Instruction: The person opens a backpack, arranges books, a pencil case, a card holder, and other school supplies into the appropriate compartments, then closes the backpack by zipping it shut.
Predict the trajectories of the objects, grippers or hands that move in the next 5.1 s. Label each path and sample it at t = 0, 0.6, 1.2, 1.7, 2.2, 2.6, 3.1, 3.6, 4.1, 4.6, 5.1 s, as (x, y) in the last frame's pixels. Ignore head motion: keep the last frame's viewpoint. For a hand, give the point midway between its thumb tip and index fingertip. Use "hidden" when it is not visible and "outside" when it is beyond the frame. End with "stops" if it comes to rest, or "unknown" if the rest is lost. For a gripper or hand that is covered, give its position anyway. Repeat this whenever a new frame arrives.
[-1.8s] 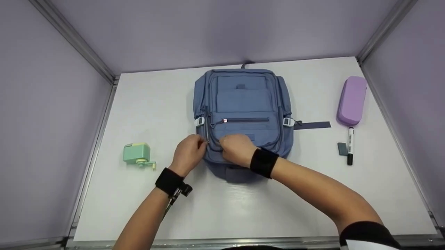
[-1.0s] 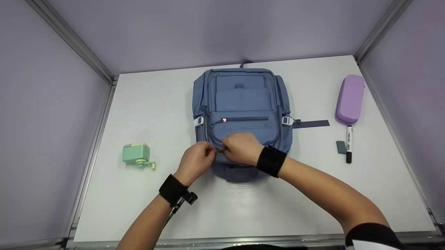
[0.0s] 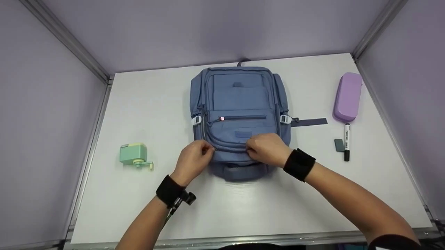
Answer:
left hand: (214, 149) (228, 151) (242, 150) (244, 151) (237, 147) (239, 149) (239, 150) (239, 151) (244, 150) (264, 145) (265, 143)
right hand: (251, 150) (252, 148) (252, 148) (244, 153) (248, 151) (251, 150) (263, 148) (277, 143) stops

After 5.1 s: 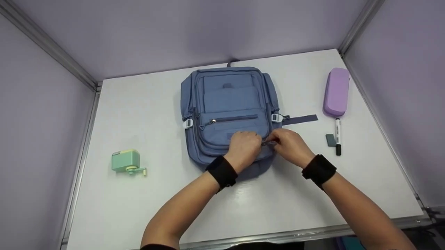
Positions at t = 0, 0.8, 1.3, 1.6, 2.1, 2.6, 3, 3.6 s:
left hand: (257, 142) (257, 146) (258, 146) (267, 142) (271, 138) (268, 136) stops
right hand: (272, 142) (277, 127) (276, 127) (275, 126) (276, 126) (277, 118) (275, 109) (272, 99)

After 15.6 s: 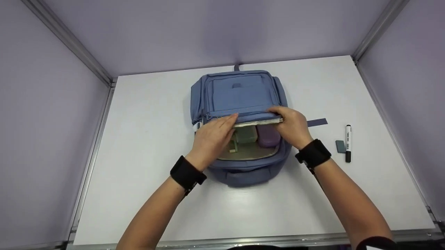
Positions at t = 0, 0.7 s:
left hand: (237, 122) (242, 146)
right hand: (270, 115) (281, 137)

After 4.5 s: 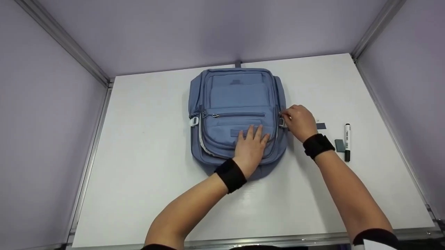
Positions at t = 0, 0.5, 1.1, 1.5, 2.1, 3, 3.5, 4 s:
right hand: (282, 114) (283, 119) (283, 130) (283, 131) (280, 130) (282, 140) (281, 149) (276, 156)

